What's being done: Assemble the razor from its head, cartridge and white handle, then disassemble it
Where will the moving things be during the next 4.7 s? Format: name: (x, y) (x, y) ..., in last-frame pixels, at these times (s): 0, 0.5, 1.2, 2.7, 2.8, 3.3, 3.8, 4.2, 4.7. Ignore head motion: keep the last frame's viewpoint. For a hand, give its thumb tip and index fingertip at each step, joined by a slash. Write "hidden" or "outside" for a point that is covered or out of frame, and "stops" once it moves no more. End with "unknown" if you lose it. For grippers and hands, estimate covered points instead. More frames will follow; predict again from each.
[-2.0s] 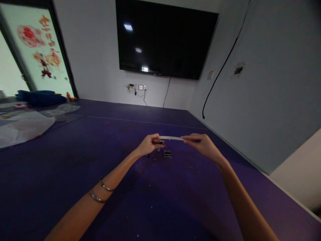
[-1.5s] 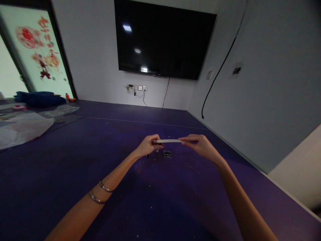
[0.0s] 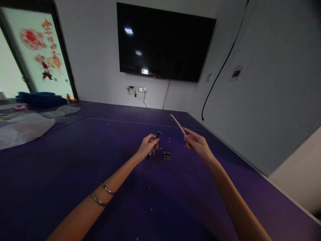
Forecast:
white curved brush handle: (180, 127) (176, 129) (174, 145) (174, 147) (172, 149) (170, 150) (169, 151) (168, 152) (184, 133)
black and silver razor handle: (153, 145) (153, 145) (157, 143) (158, 146) (158, 145) (162, 147) (162, 147) (162, 147) (158, 142)
left hand: (160, 139)/(157, 141) (156, 138)/(161, 142) (160, 141)/(161, 140) (160, 143)/(161, 142) (161, 143)/(161, 142) (165, 146)/(163, 145) (165, 145)/(162, 144) (164, 145)/(162, 144) (160, 139)/(162, 139)
right hand: (186, 136)/(183, 128) (180, 139)/(177, 131) (179, 158)/(175, 147) (177, 160)/(175, 150) (175, 161)/(173, 150) (171, 162)/(171, 151) (168, 164)/(170, 152) (167, 165)/(169, 153) (188, 137)/(179, 144)

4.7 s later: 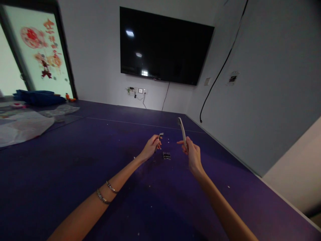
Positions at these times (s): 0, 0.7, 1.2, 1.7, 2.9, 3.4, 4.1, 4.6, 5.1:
white curved brush handle: (184, 133) (174, 141) (173, 144) (172, 147) (175, 145) (173, 136) (165, 148) (164, 148) (163, 152)
black and silver razor handle: (158, 142) (159, 144) (160, 146) (160, 149) (162, 148) (157, 142) stops
left hand: (160, 139)/(162, 139) (163, 142)/(163, 145) (163, 142)/(163, 146) (162, 143)/(165, 148) (164, 143)/(165, 149) (160, 141)/(160, 145) stops
right hand: (187, 138)/(178, 144) (178, 143)/(179, 153) (177, 145)/(179, 154) (176, 146)/(178, 156) (179, 145)/(179, 156) (171, 142)/(169, 146) (166, 151)/(163, 156) (165, 152)/(162, 159) (164, 154)/(161, 162)

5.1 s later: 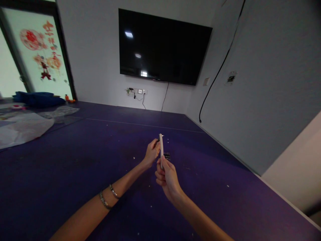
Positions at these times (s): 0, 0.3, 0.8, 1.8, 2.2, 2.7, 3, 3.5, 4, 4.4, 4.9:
white curved brush handle: (162, 152) (163, 149) (163, 151) (166, 149) (167, 151) (165, 154) (178, 137) (172, 137) (173, 143) (175, 142) (169, 139)
black and silver razor handle: (157, 142) (157, 142) (158, 142) (158, 142) (159, 143) (158, 143) (155, 142) (155, 141) (156, 142) (156, 142) (159, 148)
right hand: (163, 154)/(160, 162) (164, 153)/(161, 161) (164, 154)/(161, 162) (166, 154)/(163, 161) (167, 155)/(164, 163) (166, 158)/(163, 163) (178, 142)/(174, 142) (179, 142)/(174, 137) (179, 146)/(173, 142) (181, 145)/(175, 141) (176, 143)/(171, 138)

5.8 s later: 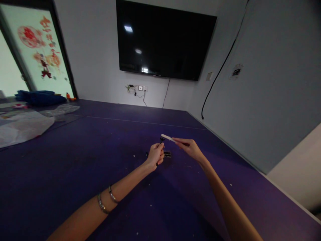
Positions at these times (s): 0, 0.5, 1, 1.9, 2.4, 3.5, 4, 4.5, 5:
white curved brush handle: (171, 139) (170, 140) (170, 140) (170, 140) (172, 141) (174, 140) (175, 138) (172, 152) (165, 167)
black and silver razor handle: (160, 149) (161, 149) (161, 149) (161, 149) (162, 150) (162, 149) (159, 142) (157, 138) (158, 139)
left hand: (165, 142)/(163, 147) (165, 142)/(164, 147) (166, 142)/(164, 147) (165, 143)/(164, 148) (167, 143)/(165, 149) (167, 143)/(165, 148) (164, 135)/(162, 141) (162, 132)/(161, 137) (164, 134)/(162, 139)
right hand: (177, 143)/(172, 139) (177, 144)/(172, 139) (176, 143)/(172, 139) (177, 143)/(173, 139) (177, 143)/(173, 140) (180, 144)/(175, 140) (179, 142)/(177, 137) (171, 147)/(172, 150) (165, 160)/(166, 162)

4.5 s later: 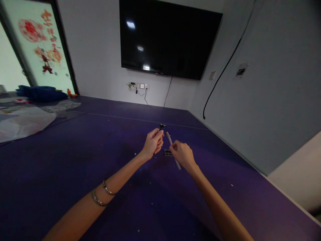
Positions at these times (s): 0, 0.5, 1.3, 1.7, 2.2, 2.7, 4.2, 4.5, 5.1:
white curved brush handle: (174, 151) (166, 166) stops
black and silver razor handle: (159, 137) (160, 138) (161, 139) (162, 140) (163, 141) (162, 141) (165, 147) stops
dark razor blade cartridge: (168, 151) (168, 151) (168, 151) (168, 151) (169, 151) (170, 147) (168, 135) stops
left hand: (164, 131)/(163, 136) (166, 132)/(164, 137) (167, 134)/(165, 139) (168, 136)/(166, 140) (169, 137)/(167, 142) (168, 138)/(165, 142) (170, 147)/(167, 146) stops
right hand: (172, 146)/(173, 149) (165, 159)/(166, 161) (170, 153)/(167, 151) (170, 152)/(168, 152) (170, 151)/(168, 150) (169, 149)/(168, 147) (173, 137)/(170, 128) (173, 137)/(170, 128) (174, 138)/(169, 130)

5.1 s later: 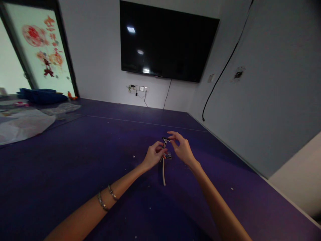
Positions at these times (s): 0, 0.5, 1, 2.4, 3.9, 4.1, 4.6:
black and silver razor handle: (164, 149) (163, 150) (163, 149) (162, 146) (156, 164) stops
dark razor blade cartridge: (166, 139) (166, 139) (166, 139) (164, 136) (158, 154) stops
left hand: (168, 149)/(165, 148) (167, 150)/(166, 149) (166, 150)/(167, 152) (165, 143)/(167, 143) (147, 160)/(147, 153) (147, 159)/(147, 154) (149, 156)/(149, 150)
right hand: (172, 141)/(167, 133) (173, 142)/(168, 136) (172, 142)/(167, 137) (174, 138)/(172, 136) (156, 162)/(160, 163) (160, 159)/(162, 162) (165, 153)/(166, 156)

